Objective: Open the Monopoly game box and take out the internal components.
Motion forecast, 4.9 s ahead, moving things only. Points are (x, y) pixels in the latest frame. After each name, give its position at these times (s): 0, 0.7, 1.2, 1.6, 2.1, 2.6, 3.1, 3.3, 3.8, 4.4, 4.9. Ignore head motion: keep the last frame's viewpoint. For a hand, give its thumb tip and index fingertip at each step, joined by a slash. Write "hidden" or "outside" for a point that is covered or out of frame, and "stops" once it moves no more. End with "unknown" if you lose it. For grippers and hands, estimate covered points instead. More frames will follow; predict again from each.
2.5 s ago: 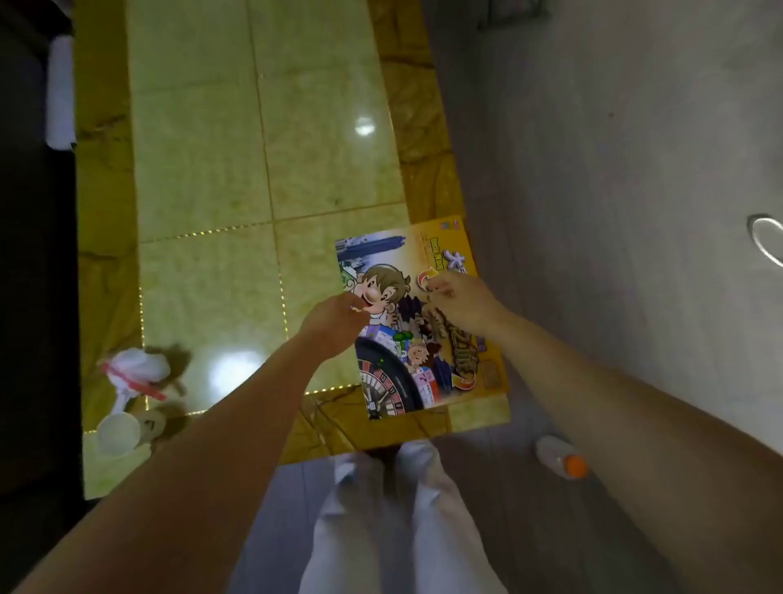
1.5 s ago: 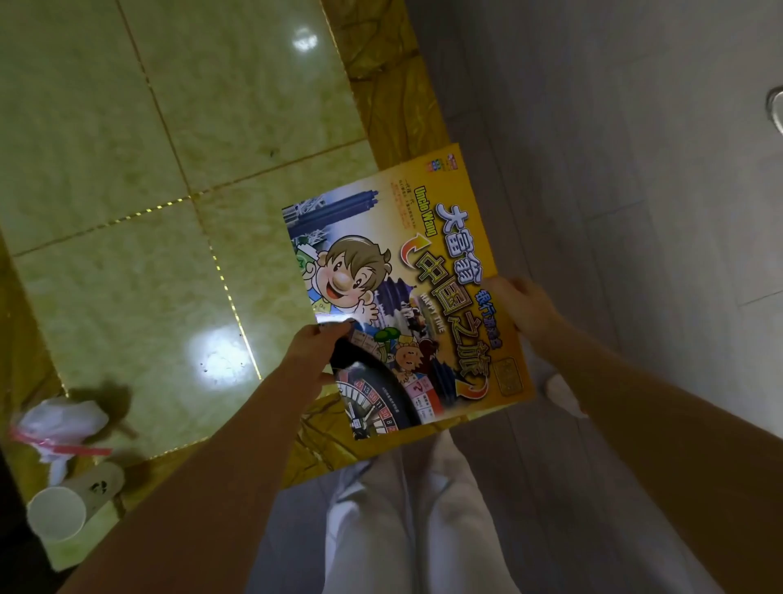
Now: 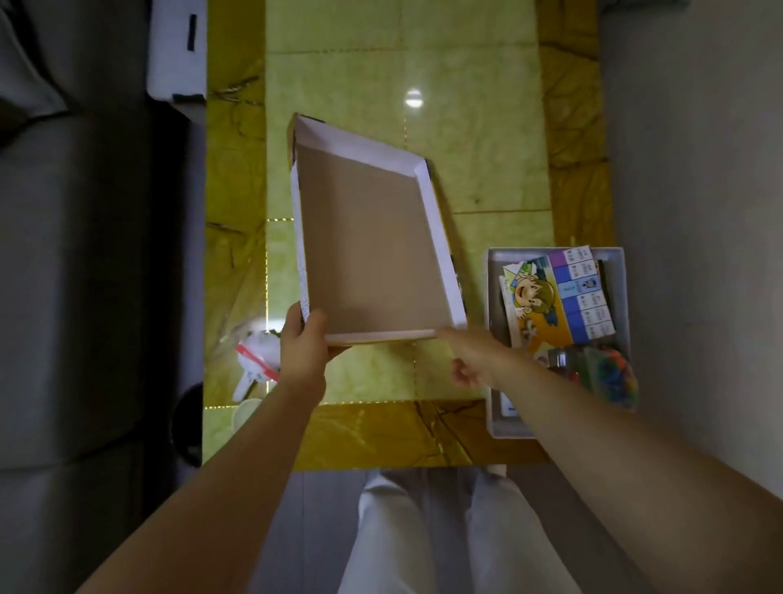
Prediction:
yellow illustrated game box lid: (371, 239) (497, 139) (555, 136) stops
folded game board: (559, 301) (559, 301) (559, 301) (561, 298) (558, 302) (549, 267) (513, 259) (497, 267) (475, 280) (446, 305) (390, 353)
left hand: (322, 321)/(332, 305) (440, 214)/(426, 200) (502, 218)/(489, 207) (512, 272)/(512, 271) (513, 279)/(511, 276) (507, 282)/(490, 280) (492, 308)/(462, 266) (472, 305)/(446, 275) (430, 297)/(439, 304) (408, 345)/(407, 333) (327, 408)/(324, 392)
right hand: (436, 332)/(446, 344) (546, 203)/(540, 205) (592, 208)/(584, 213) (594, 274)/(601, 286) (585, 291)/(590, 295) (589, 267)/(577, 263) (546, 273)/(545, 243) (530, 273)/(528, 241) (510, 246)/(491, 252) (491, 298)/(468, 297) (420, 374)/(408, 354)

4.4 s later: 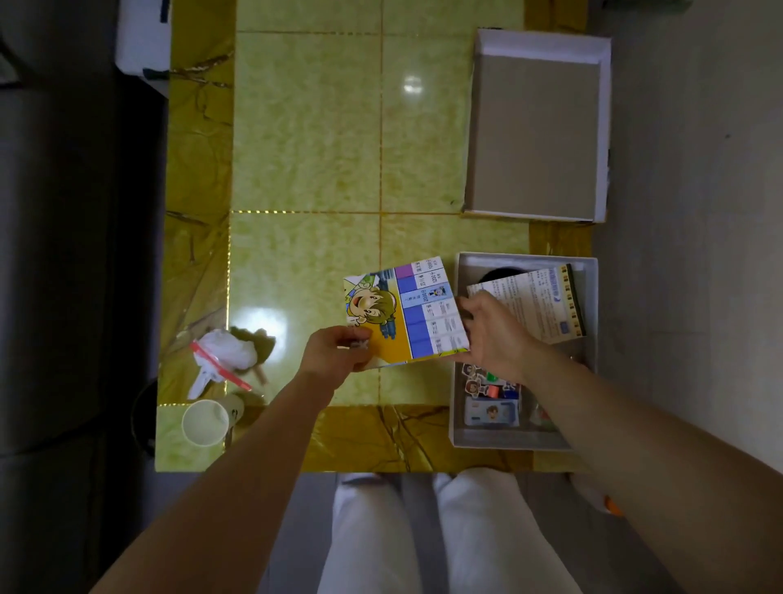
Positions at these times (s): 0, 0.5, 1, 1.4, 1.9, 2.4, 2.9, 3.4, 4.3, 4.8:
folded game board: (405, 314) (355, 357) (304, 396) (292, 397) (344, 347) (293, 261) (219, 251) (202, 249) stops
white instruction sheet: (530, 309) (530, 309) (530, 309) (530, 309) (530, 309) (530, 309) (530, 309) (530, 309) (518, 334) (436, 276)
left hand: (365, 353)/(366, 340) (280, 413)/(279, 396) (305, 425)/(307, 384) (309, 427)/(301, 396) (357, 382)/(347, 353) (302, 301)/(296, 272) (251, 290)/(246, 266) (425, 320)/(433, 311) (488, 337)/(479, 335) (402, 283)/(402, 284)
right hand: (452, 308)/(430, 305) (381, 381)/(371, 358) (341, 420)/(335, 408) (423, 374)/(417, 365) (366, 383)/(356, 368) (338, 286)/(329, 262) (294, 277)/(283, 264) (504, 318)/(497, 318) (521, 339)/(557, 341) (470, 303)/(467, 298)

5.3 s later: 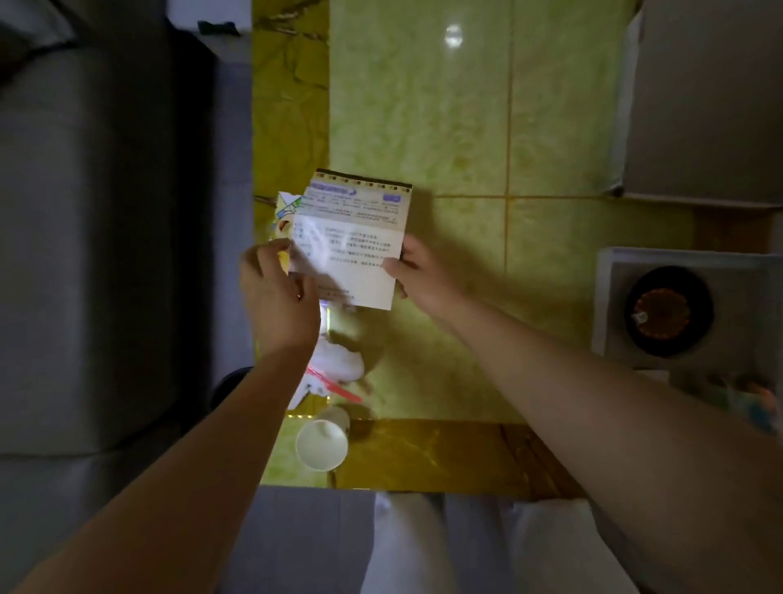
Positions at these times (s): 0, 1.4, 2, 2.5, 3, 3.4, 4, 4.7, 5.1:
white instruction sheet: (350, 239) (335, 250) stops
bag of multicolored game pieces: (752, 399) (729, 411) (636, 369) (485, 350) (481, 335) (414, 349) (410, 362) stops
bag of green and red houses: (715, 426) (715, 426) (720, 406) (727, 401) (551, 373) (486, 366) (475, 364) stops
bunch of cartoon character standees: (645, 404) (645, 404) (645, 404) (645, 404) (645, 404) (645, 404) (645, 404) (722, 411) (723, 436)
left hand: (298, 277)/(284, 247) (686, 398)/(682, 393) (652, 377)/(660, 380) (497, 355)/(463, 329) (506, 388)/(510, 358) (444, 375)/(429, 350) (559, 403)/(558, 372) (655, 420)/(672, 411) (650, 418)/(660, 404)
right hand: (393, 264)/(384, 244) (731, 437)/(760, 429) (732, 404)/(736, 402) (723, 408)/(751, 407) (568, 382)/(581, 369) (522, 372)/(531, 346) (627, 422)/(642, 378) (734, 402)/(727, 403) (745, 423)/(743, 427)

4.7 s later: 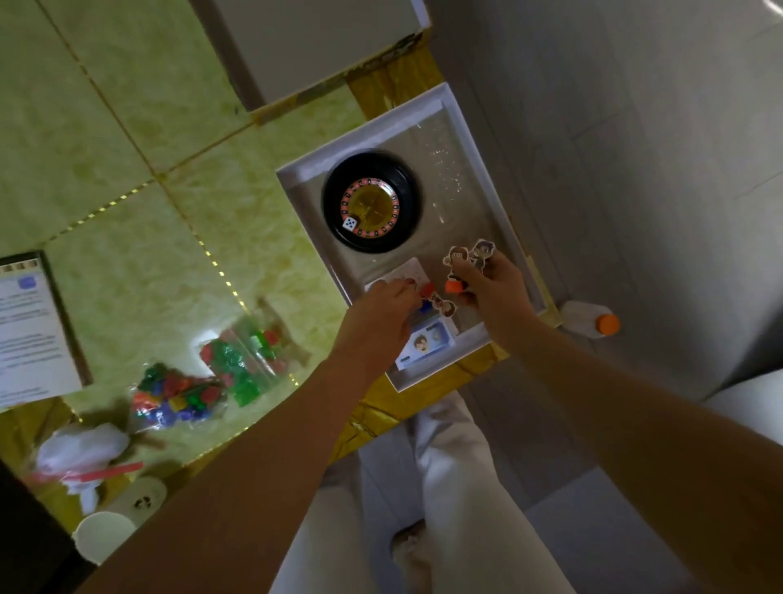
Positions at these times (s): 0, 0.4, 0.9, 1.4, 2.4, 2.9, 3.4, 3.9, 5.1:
bag of green and red houses: (245, 358) (245, 358) (245, 358) (245, 358) (212, 316) outside outside outside outside
bunch of cartoon character standees: (462, 269) (482, 289) (426, 285) (349, 299) (267, 296) (72, 235) outside stops
left hand: (398, 318)/(414, 299) (418, 310)/(422, 292) (413, 285)/(419, 280) (343, 317)/(325, 321) (220, 345)/(185, 293) outside outside outside (204, 356)/(201, 334)
right hand: (452, 260)/(454, 262) (478, 270)/(474, 277) (436, 269)/(424, 276) (341, 284)/(331, 293) (245, 289)/(244, 279) (44, 228)/(52, 221) outside (4, 227)/outside (306, 318)/(310, 326)

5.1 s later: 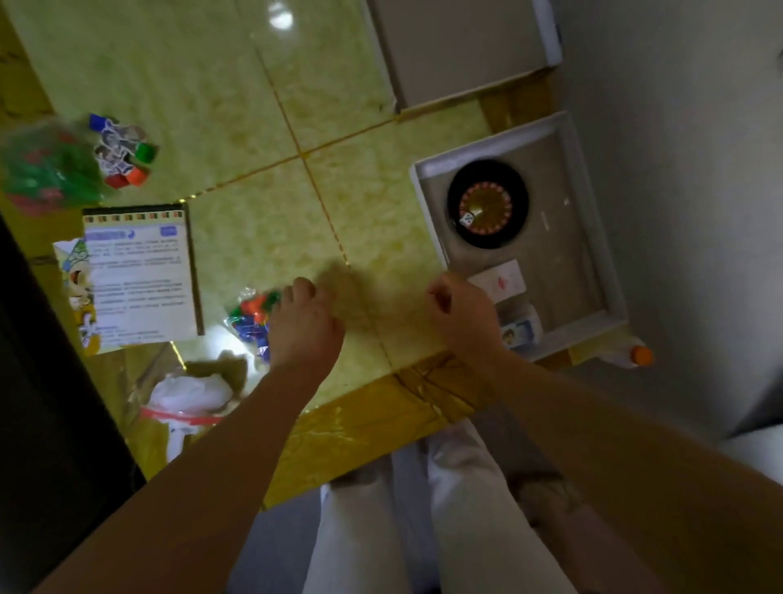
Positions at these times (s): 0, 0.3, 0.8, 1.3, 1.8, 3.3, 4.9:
stack of blue play money: (519, 332) (519, 332) (528, 335) (519, 336) (518, 339) (475, 270) (480, 265)
left hand: (328, 319)/(323, 299) (479, 336)/(480, 333) (487, 349)/(486, 335) (486, 334)/(481, 324) (483, 334)/(480, 322) (483, 258)/(462, 270) (487, 285)/(473, 262)
right hand: (429, 296)/(431, 303) (529, 332)/(538, 316) (516, 338)/(514, 303) (516, 353)/(513, 317) (503, 339)/(502, 301) (457, 290)/(450, 276) (497, 292)/(485, 304)

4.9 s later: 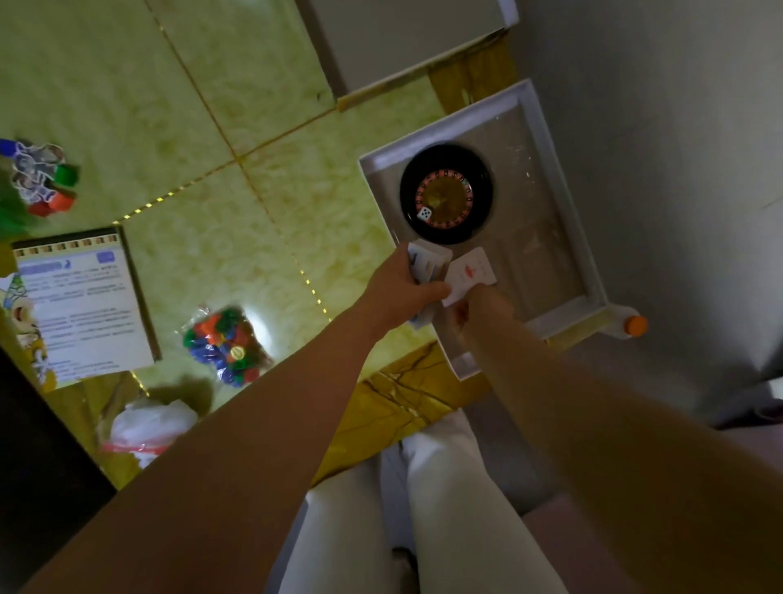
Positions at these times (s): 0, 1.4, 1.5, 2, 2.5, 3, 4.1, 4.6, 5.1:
stack of blue play money: (427, 276) (425, 262) (424, 262) (427, 264) (386, 268) (244, 294) (179, 332) (236, 405) (245, 421)
stack of white cards with red print: (466, 274) (467, 274) (467, 274) (489, 291) (425, 261) (295, 263) (262, 300) (311, 370) (303, 393)
left hand: (445, 288)/(431, 263) (453, 275)/(429, 249) (453, 274)/(428, 250) (454, 277)/(432, 250) (413, 263)/(414, 251) (265, 278)/(261, 289) (201, 326)/(168, 332) (253, 401)/(226, 412) (267, 419)/(215, 422)

